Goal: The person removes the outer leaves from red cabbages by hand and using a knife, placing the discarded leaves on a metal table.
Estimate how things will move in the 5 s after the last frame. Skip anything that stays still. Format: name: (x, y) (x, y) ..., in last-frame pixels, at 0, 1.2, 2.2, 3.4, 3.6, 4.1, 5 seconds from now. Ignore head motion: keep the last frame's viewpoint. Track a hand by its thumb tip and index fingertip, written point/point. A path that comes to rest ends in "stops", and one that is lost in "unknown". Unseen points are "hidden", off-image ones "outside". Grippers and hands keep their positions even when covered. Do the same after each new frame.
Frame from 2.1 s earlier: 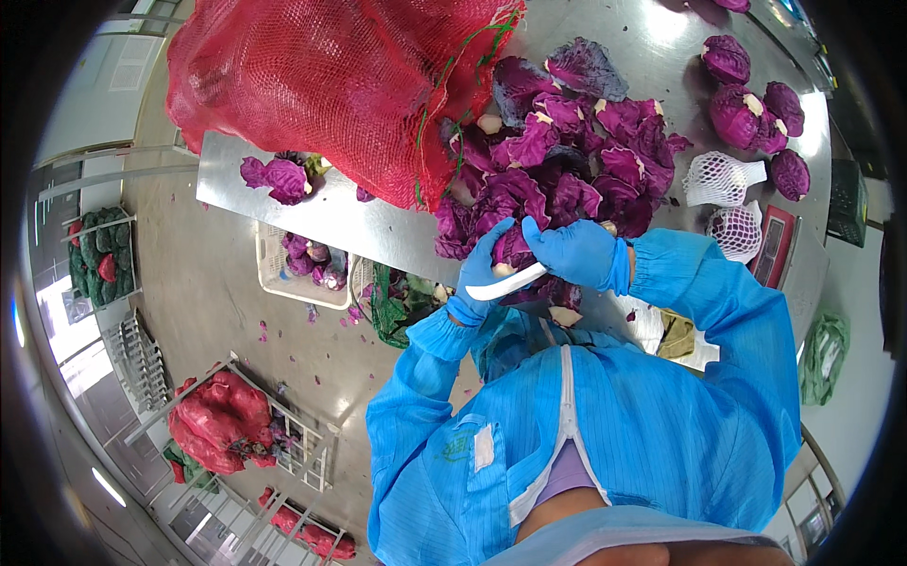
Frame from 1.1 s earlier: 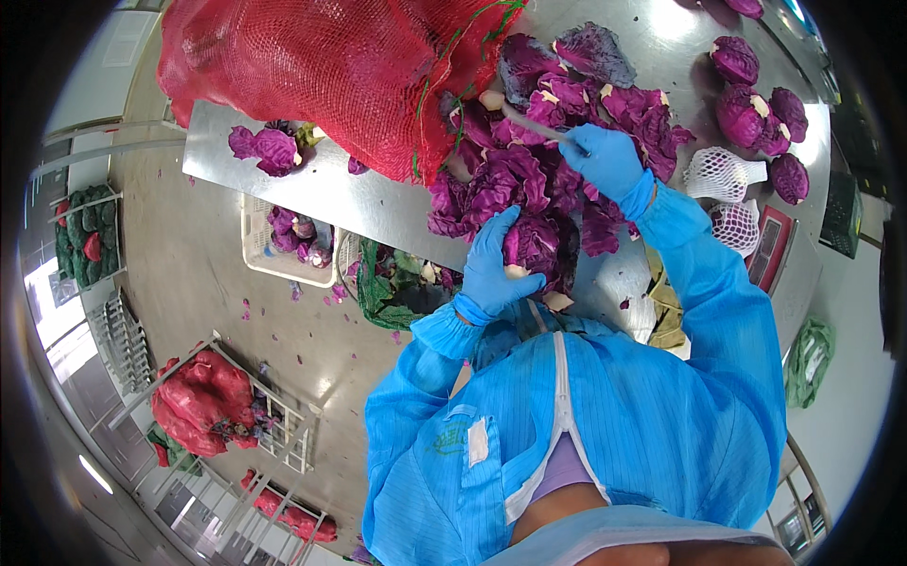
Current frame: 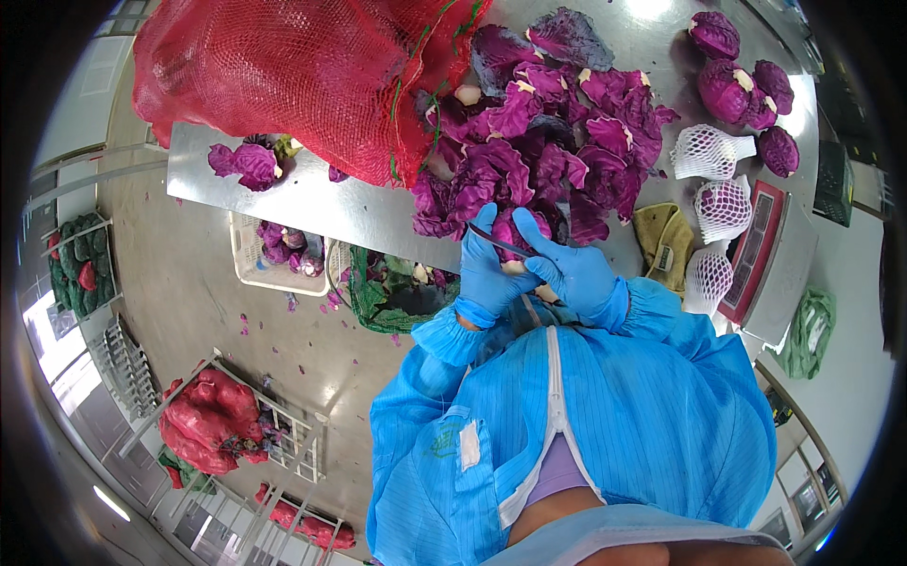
red cabbage head: (519, 236) (498, 270) (476, 276) (476, 256) (487, 253) stops
paring knife: (507, 248) (624, 143) (499, 245) (494, 229) (492, 259) (485, 251) (495, 190)
left hand: (544, 273)/(492, 209) (515, 312)/(466, 234) (496, 297)/(435, 250) (509, 286)/(436, 233) (518, 278)/(442, 233) (521, 278)/(448, 240) (520, 279)/(446, 245)
right hand: (526, 277)/(526, 216) (593, 170)/(599, 178) (512, 267)/(519, 214) (502, 265)/(502, 209) (517, 277)/(524, 220) (507, 267)/(510, 210) (505, 215)/(509, 181)

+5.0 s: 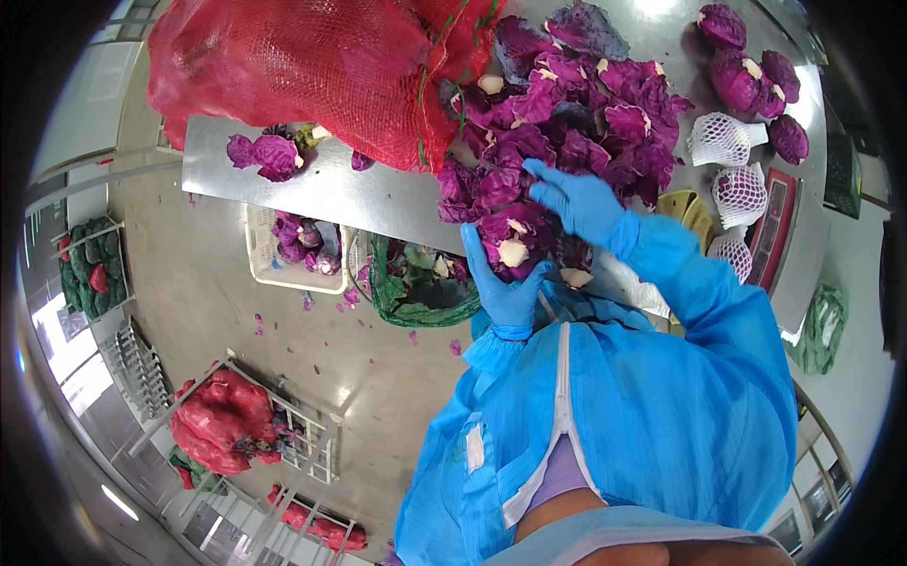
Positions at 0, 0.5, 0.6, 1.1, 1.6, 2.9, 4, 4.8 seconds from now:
paring knife: (522, 175) (510, 251) (507, 246) (531, 184) (522, 216) (556, 157) (531, 188) (518, 211)
left hand: (546, 265)/(473, 231) (543, 265)/(467, 229) (546, 259)/(467, 224) (549, 257)/(470, 222) (550, 261)/(474, 223) (553, 276)/(468, 232) (552, 290)/(477, 238) (534, 286)/(482, 218)
right hand: (533, 199)/(534, 167) (537, 269)/(542, 205) (533, 261)/(532, 201) (539, 200)/(537, 162) (541, 232)/(529, 195) (566, 176)/(572, 163) (547, 196)/(538, 186) (537, 258)/(537, 196)

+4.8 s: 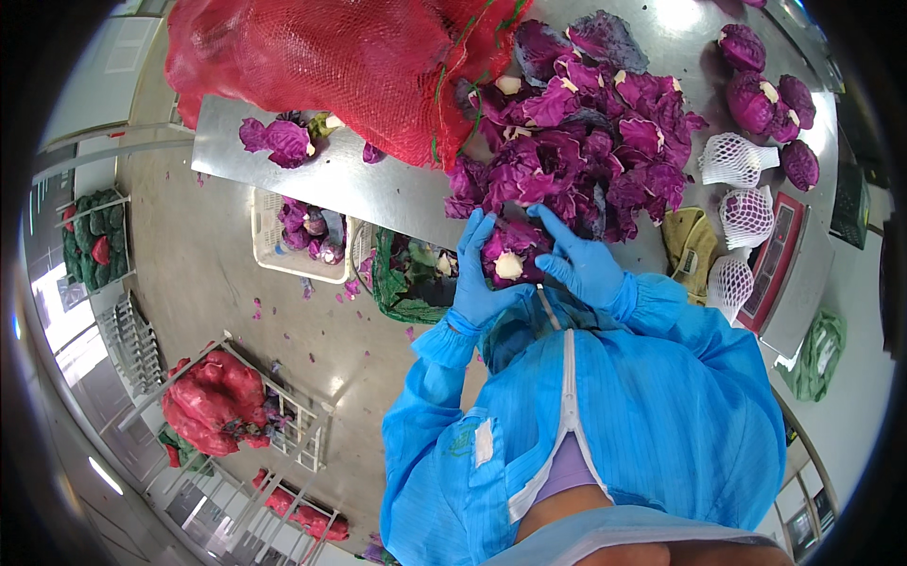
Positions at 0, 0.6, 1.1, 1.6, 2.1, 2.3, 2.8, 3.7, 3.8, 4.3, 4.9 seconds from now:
red cabbage head: (514, 255) (509, 252) (533, 258) (511, 252) (509, 238) (513, 240) (509, 249) (516, 274) (517, 278) (491, 281) (509, 252)
paring knife: (524, 216) (509, 260) (534, 212) (525, 221) (512, 252) (511, 239) (527, 222) (512, 233) (513, 170) (612, 128) (509, 199)
left hand: (535, 291)/(488, 220) (537, 278)/(493, 231) (553, 279)/(508, 232) (529, 277)/(490, 227) (523, 266)/(488, 214) (526, 266)/(492, 217) (524, 274)/(490, 222) (527, 310)/(490, 223) (526, 316)/(492, 236) (487, 310)/(476, 276) (523, 282)/(480, 213)
right hand: (540, 264)/(545, 203) (529, 279)/(523, 228) (544, 234)/(537, 189) (542, 256)/(533, 222) (539, 248)/(523, 209) (539, 242)/(525, 208) (533, 224)/(539, 219) (530, 257)/(518, 247) (538, 200)/(538, 196) (594, 151)/(590, 148) (517, 255)/(504, 205)

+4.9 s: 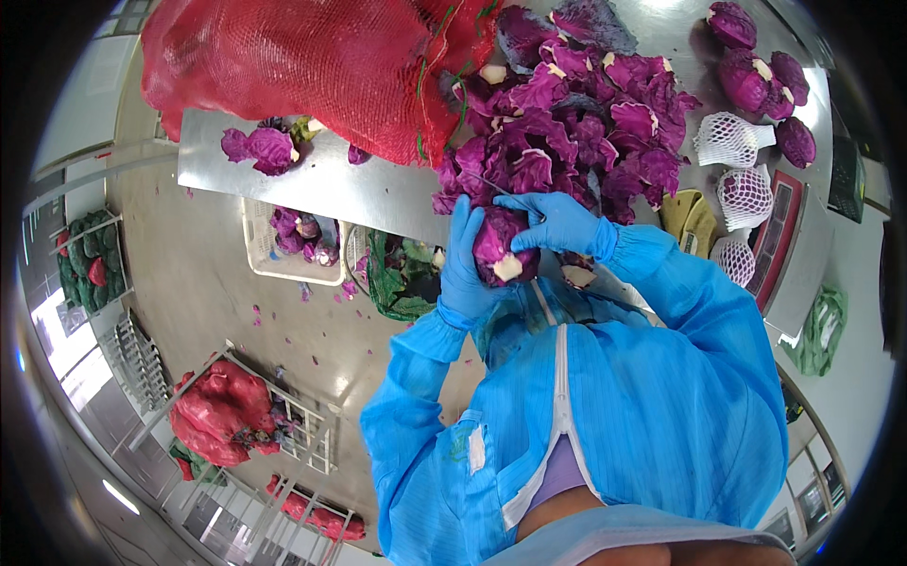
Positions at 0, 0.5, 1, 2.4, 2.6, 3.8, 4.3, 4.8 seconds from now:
red cabbage head: (505, 246) (519, 235) (518, 237) (507, 238) (509, 235) (512, 237) (528, 246) (527, 255)
paring knife: (502, 191) (531, 236) (520, 227) (507, 261) (503, 250) (487, 228) (496, 233) (505, 238)
left hand: (521, 275)/(472, 208) (554, 258)/(482, 214) (550, 253)/(479, 220) (547, 272)/(473, 218) (551, 261)/(476, 218) (550, 256)/(481, 214) (552, 265)/(486, 221) (551, 271)/(487, 224)
right hand: (514, 248)/(497, 197) (553, 256)/(563, 205) (543, 241)/(545, 203) (531, 276)/(529, 213) (528, 265)/(517, 206) (513, 246)/(505, 207) (515, 134)/(537, 156) (535, 249)/(515, 205)

